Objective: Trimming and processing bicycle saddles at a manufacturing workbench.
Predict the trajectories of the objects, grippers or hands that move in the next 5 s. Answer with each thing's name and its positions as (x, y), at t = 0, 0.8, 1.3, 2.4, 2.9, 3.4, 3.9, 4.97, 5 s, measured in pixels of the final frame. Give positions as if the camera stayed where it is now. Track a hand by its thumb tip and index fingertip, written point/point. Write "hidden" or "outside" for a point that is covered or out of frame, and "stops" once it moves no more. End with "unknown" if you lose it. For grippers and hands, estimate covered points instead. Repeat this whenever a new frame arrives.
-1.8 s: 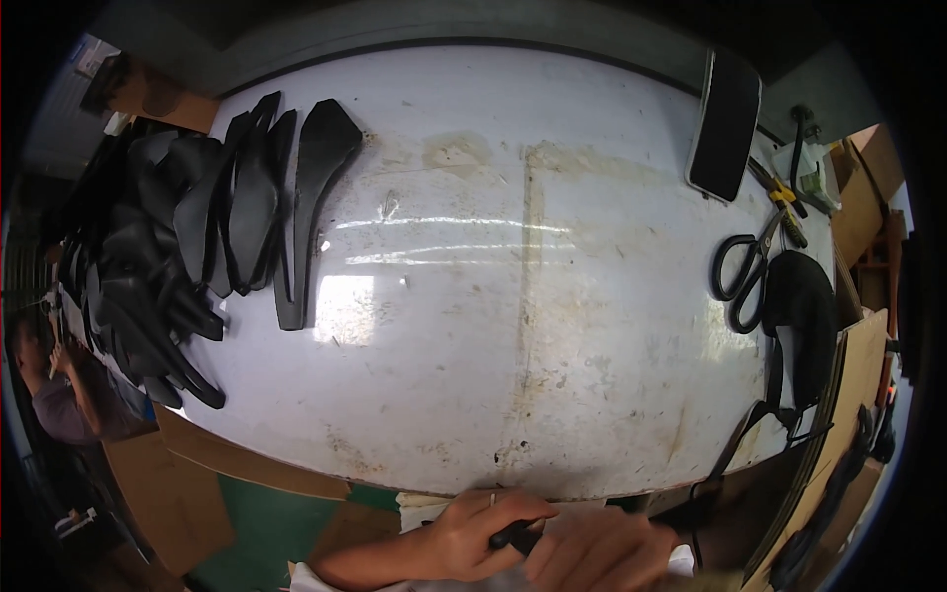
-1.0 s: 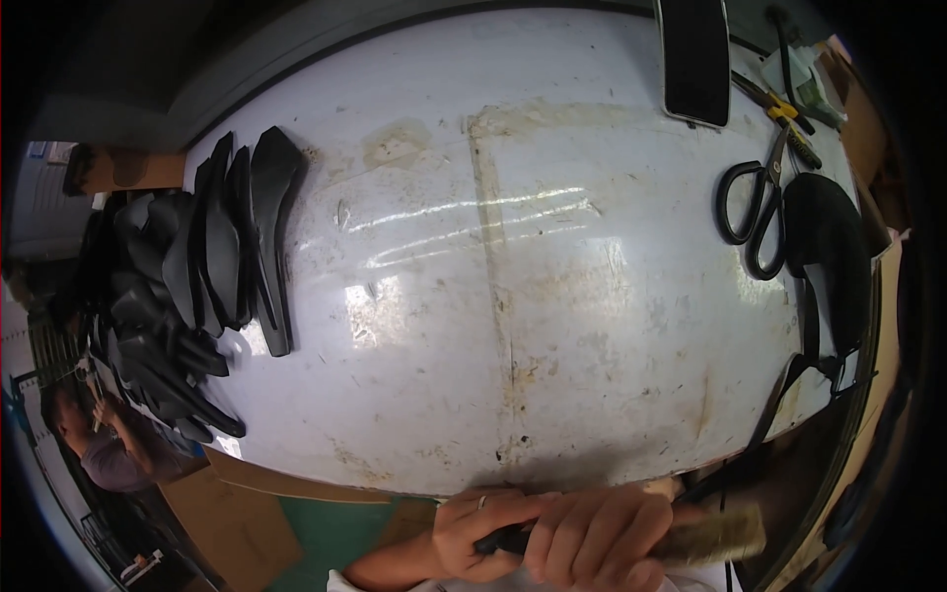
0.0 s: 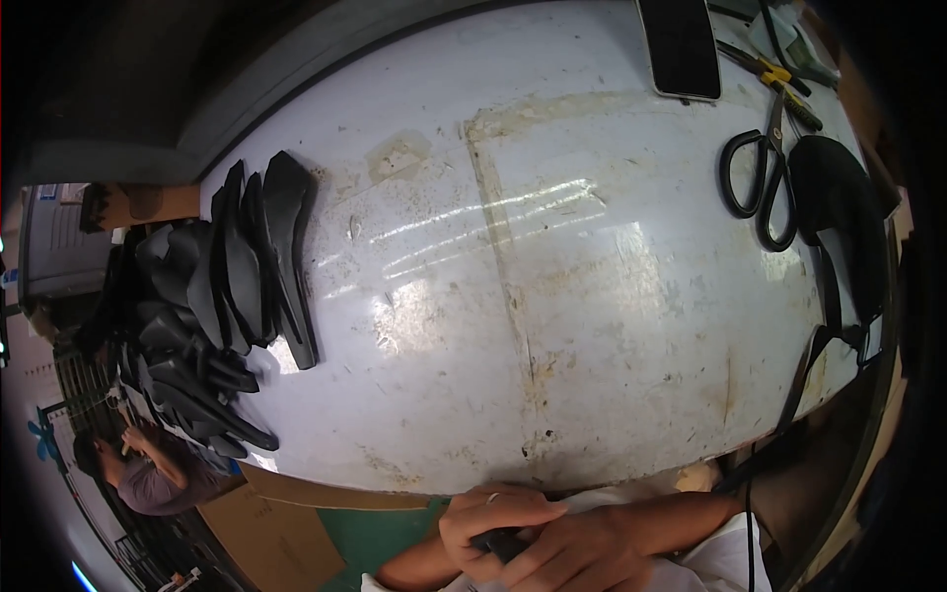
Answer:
worn wooden scraping tool: (518, 558) outside (707, 383) (713, 328) stops
black padded bicycle saddle: (491, 540) (522, 524) (518, 531) (498, 503) (456, 536) (845, 326) hidden hidden hidden
black forked foam saddle pad: (231, 266) (231, 266) (231, 266) (231, 266) (231, 266) (239, 258) (232, 248) (701, 278) (687, 285)
left hand: (542, 534)/(553, 511) (539, 531)/(565, 492) (519, 526)/(538, 513) (503, 516)/(498, 471) (442, 532)/(425, 494) (330, 317)/(284, 302) (268, 295)/(235, 281) (359, 5)/outside outside
right hand: outside outside (688, 432)/(723, 381) (578, 537)/(587, 507) outside/(562, 550) (875, 384)/(858, 376) (868, 328)/(869, 292) (748, 303)/(739, 253) (738, 288)/(747, 232)

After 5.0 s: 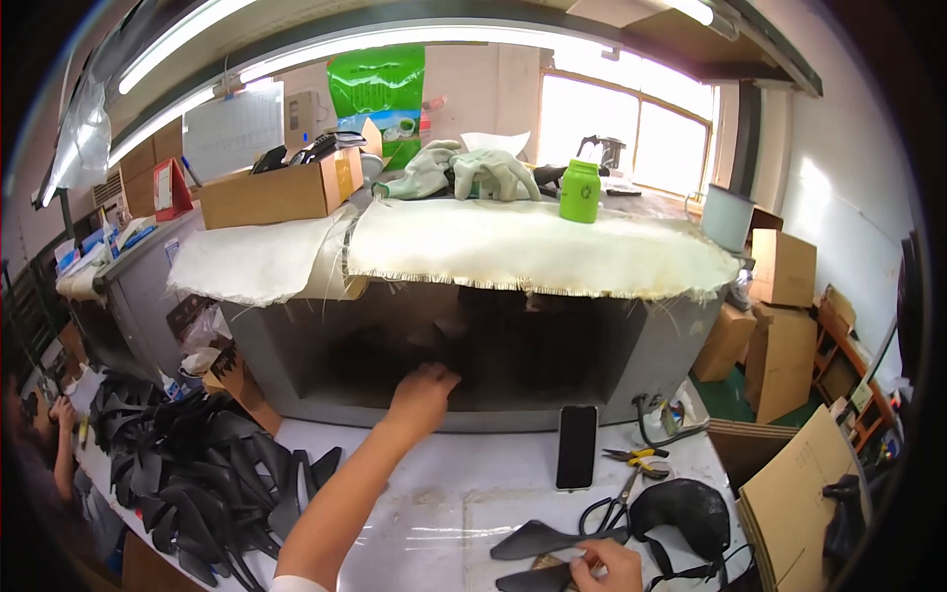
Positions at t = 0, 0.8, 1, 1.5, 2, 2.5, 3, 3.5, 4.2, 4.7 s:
black forked foam saddle pad: (540, 556) (507, 449) hidden hidden hidden hidden hidden hidden hidden hidden
black forked foam saddle pad: hidden (358, 515) (367, 527) (385, 533) (389, 531) (386, 532) (373, 538) (361, 537) outside outside
glossy black saddle shell: hidden hidden hidden hidden hidden hidden hidden (465, 576) outside outside
left hand: (444, 393)/(453, 384) (352, 493)/(384, 498) (372, 510)/(404, 527) (398, 517)/(422, 517) (409, 523)/(427, 516) (403, 520)/(423, 517) (384, 514)/(413, 518) (370, 507)/(396, 503) outside/(459, 586) outside/(470, 582)
right hand: (575, 562)/(584, 540) (573, 456)/(569, 448) (494, 394)/(496, 384) (463, 381)/(476, 357) (550, 314)/(548, 306) (544, 313)/(547, 305) (516, 371)/(520, 357) outside outside outside

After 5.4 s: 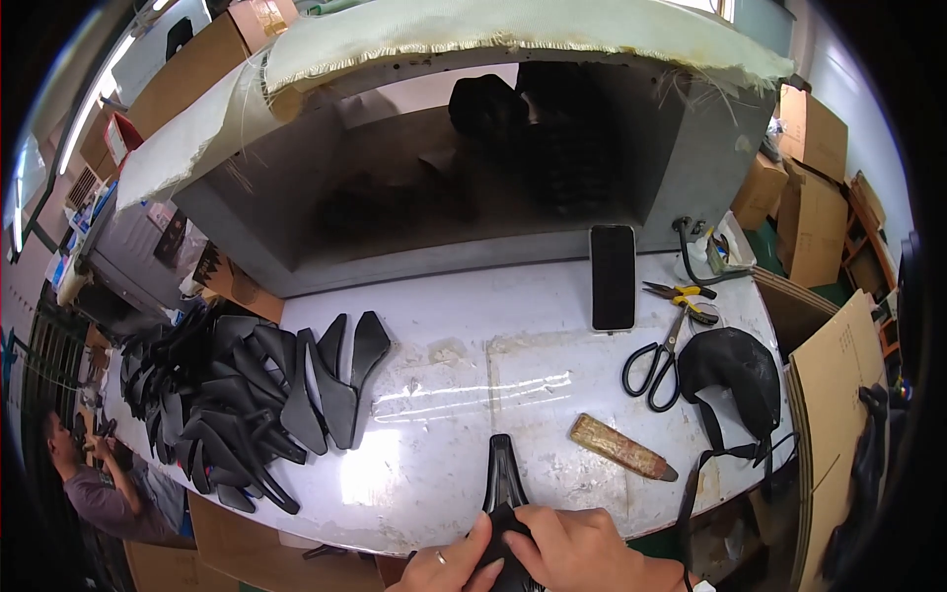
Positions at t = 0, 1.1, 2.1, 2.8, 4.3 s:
black forked foam saddle pad: (506, 551) (524, 543) (506, 496) (522, 497) (498, 499)
left hand: (495, 564)/(489, 518) (515, 577)/(513, 537) (487, 496)/(489, 459) (499, 540)/(513, 484) (481, 522)/(479, 478)
right hand: (508, 538)/(523, 521) (526, 541)/(527, 514) (532, 495)/(525, 467) (525, 505)/(544, 491) (538, 526)/(537, 472)

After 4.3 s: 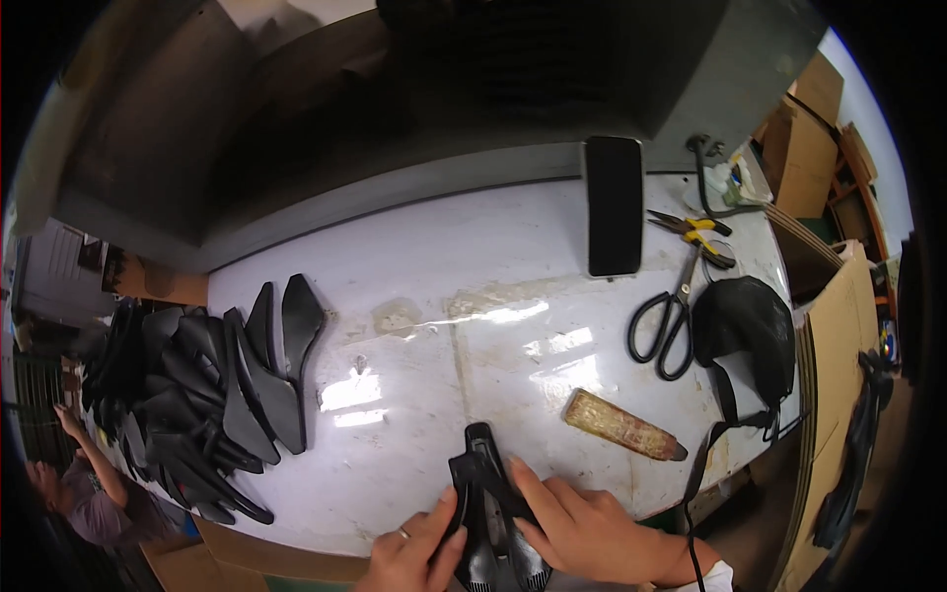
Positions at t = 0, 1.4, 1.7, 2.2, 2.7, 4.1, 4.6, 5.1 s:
black forked foam saddle pad: (481, 506) (495, 488) (495, 486) (520, 500) (525, 505) (514, 498) (505, 495) (505, 496)
glossy black saddle shell: (497, 525) (497, 525) (497, 525) (504, 521) (510, 525) (512, 502) stops
left hand: (465, 536)/(455, 489) (488, 513)/(478, 472) (499, 512)/(486, 453) (499, 466)/(483, 403) (502, 457)/(487, 399) (511, 584)/(528, 568) outside/(528, 588) (528, 590)/(493, 527)
right hand: (530, 527)/(525, 469) (512, 524)/(509, 464) (515, 522)/(511, 464) (561, 571)/(542, 522) outside/(524, 586) (557, 568)/(550, 514) stops

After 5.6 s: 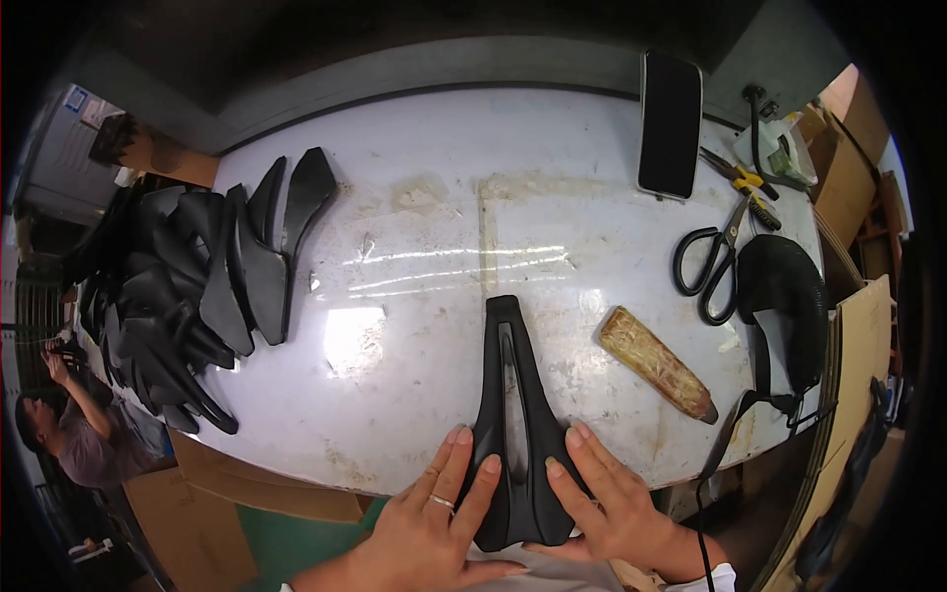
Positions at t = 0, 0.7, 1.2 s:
black forked foam saddle pad: (513, 429) (478, 527) (481, 527)
glossy black saddle shell: (515, 435) (480, 525) (483, 525)
left hand: (518, 550)/(497, 464) (440, 513)/(467, 503) (464, 540)/(481, 532)
right hand: (531, 538)/(554, 466) outside/(537, 579) outside/(534, 589)

